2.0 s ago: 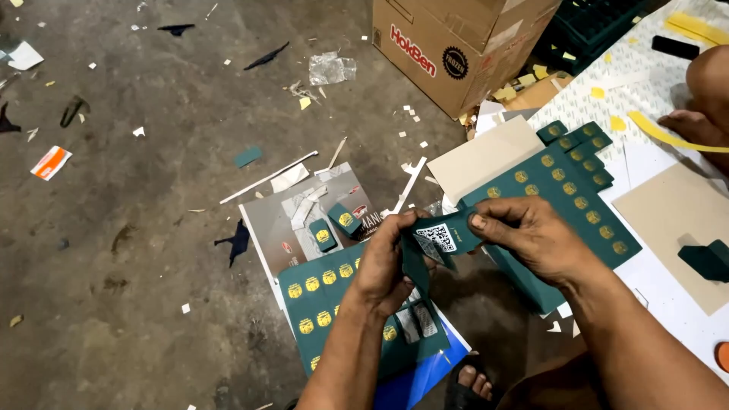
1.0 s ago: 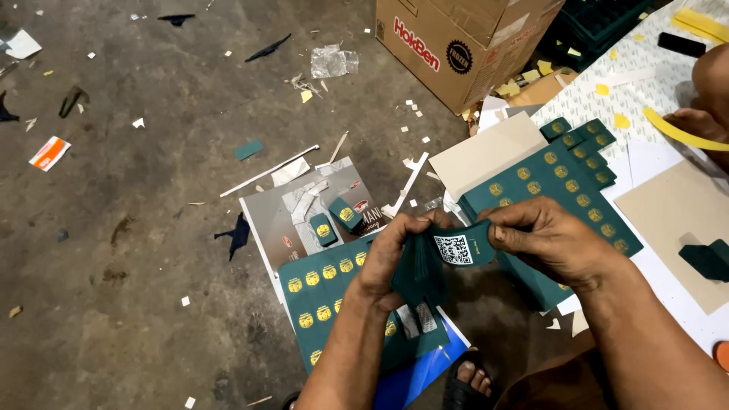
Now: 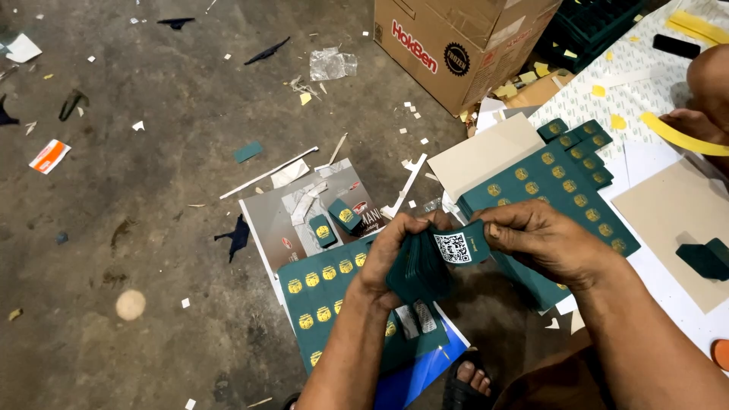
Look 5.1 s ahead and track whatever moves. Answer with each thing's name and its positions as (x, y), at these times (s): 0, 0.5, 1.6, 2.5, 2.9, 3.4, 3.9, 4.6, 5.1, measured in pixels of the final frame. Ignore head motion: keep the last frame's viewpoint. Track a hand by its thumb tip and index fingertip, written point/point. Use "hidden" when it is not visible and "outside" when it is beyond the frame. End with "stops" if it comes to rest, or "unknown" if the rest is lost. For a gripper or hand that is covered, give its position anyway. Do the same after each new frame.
small stack of green tags with gold logo and QR code: (435, 256) (442, 229) (429, 197) (325, 231) (328, 229) (328, 229) (318, 231) (318, 226) hidden
left hand: (423, 221)/(441, 228) (417, 197)/(423, 210) (422, 199)/(418, 204) (322, 226)/(315, 223) (324, 224)/(316, 222) (325, 226)/(316, 225) (317, 230)/(307, 232) (335, 229)/(301, 219) (334, 234)/(314, 215)
right hand: (494, 233)/(473, 226) (475, 212)/(458, 216) (441, 251)/(448, 206) (444, 223)/(454, 196) (440, 218)/(450, 195) (445, 220)/(451, 193) (438, 217)/(441, 192) (444, 214)/(446, 189) (448, 217)/(449, 191)

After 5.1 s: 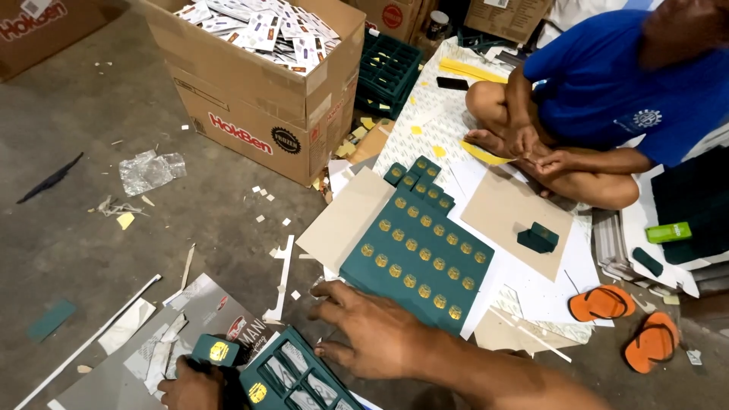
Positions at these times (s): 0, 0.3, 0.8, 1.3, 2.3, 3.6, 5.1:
stack of green die-cut sheets with six empty slots: (289, 385) (289, 385) (289, 385) (289, 385) outside outside outside
left hand: (218, 369)/(183, 357) (215, 363)/(181, 366) (214, 364)/(175, 364) (226, 371)/(162, 373) (178, 373)/(105, 386) (194, 366)/(136, 375) outside/(150, 402)
right hand: (321, 355)/(313, 318) (324, 351)/(315, 317) (324, 354)/(317, 319) (326, 366)/(313, 325) outside/(337, 384) (364, 407)/(349, 373) (375, 384)/(366, 367)

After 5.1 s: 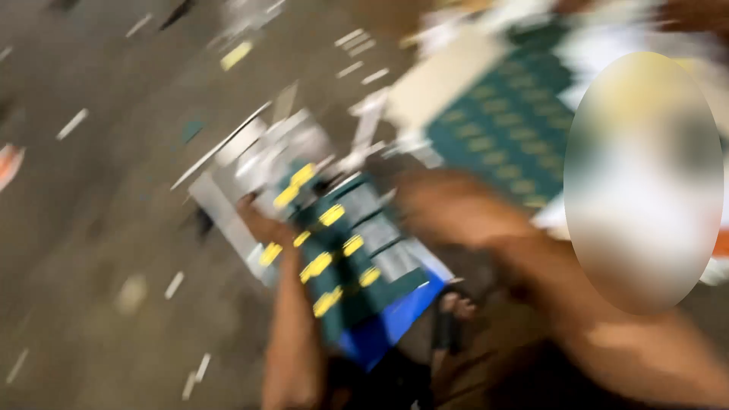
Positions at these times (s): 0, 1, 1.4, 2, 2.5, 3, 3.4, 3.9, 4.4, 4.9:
left hand: (251, 206)/(251, 196) (269, 260)/(267, 265) (264, 257)/(272, 266) (342, 235)/(299, 224) (355, 234)/(310, 221) (354, 232)/(310, 220) (352, 234)/(310, 222) (352, 240)/(312, 227) (349, 228)/(313, 224) (341, 222)/(311, 225)
right hand: (417, 225)/(414, 211) (380, 213)/(388, 205) (389, 214)/(390, 202) (342, 225)/(337, 202) (320, 222)/(346, 200) (329, 219)/(349, 200) (339, 213)/(348, 199) (341, 215)/(351, 201) (341, 201)/(345, 204) (338, 197)/(345, 204)

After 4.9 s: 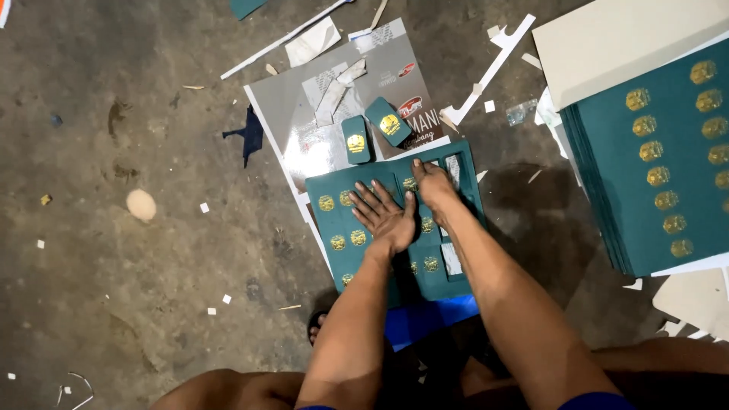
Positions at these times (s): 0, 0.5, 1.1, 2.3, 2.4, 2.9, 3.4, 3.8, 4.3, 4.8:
stack of green die-cut sheets with six empty slots: (394, 227) (395, 229) (391, 231) (398, 207) (397, 208) (403, 212) (401, 214) stops
left hand: (411, 194)/(370, 182) (415, 197)/(370, 185) (409, 201)/(378, 184) (359, 164)/(351, 183) (358, 168)/(351, 186) (362, 181)/(353, 196) (362, 174)/(353, 189) (354, 177)/(343, 186) (358, 189)/(342, 188) (362, 169)/(349, 175)
right hand: (415, 160)/(417, 165) (413, 162)/(413, 165) (416, 169)/(417, 170) (402, 166)/(407, 178) (399, 170)/(405, 180) (406, 169)/(401, 180) (406, 171)/(405, 180) (405, 163)/(400, 182) (400, 161)/(398, 177) (400, 162)/(395, 174)

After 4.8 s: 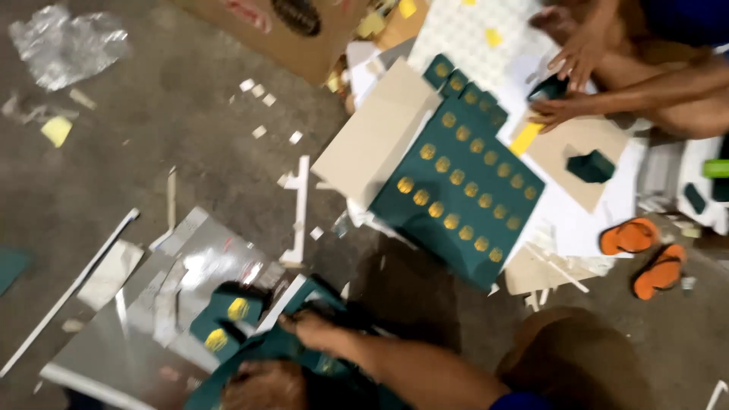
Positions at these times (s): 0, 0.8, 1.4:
stack of green die-cut sheets with six empty slots: (304, 367) (309, 395) (309, 388)
right hand: (277, 317)/(280, 323) (284, 321)/(287, 325) (294, 321)/(292, 324)

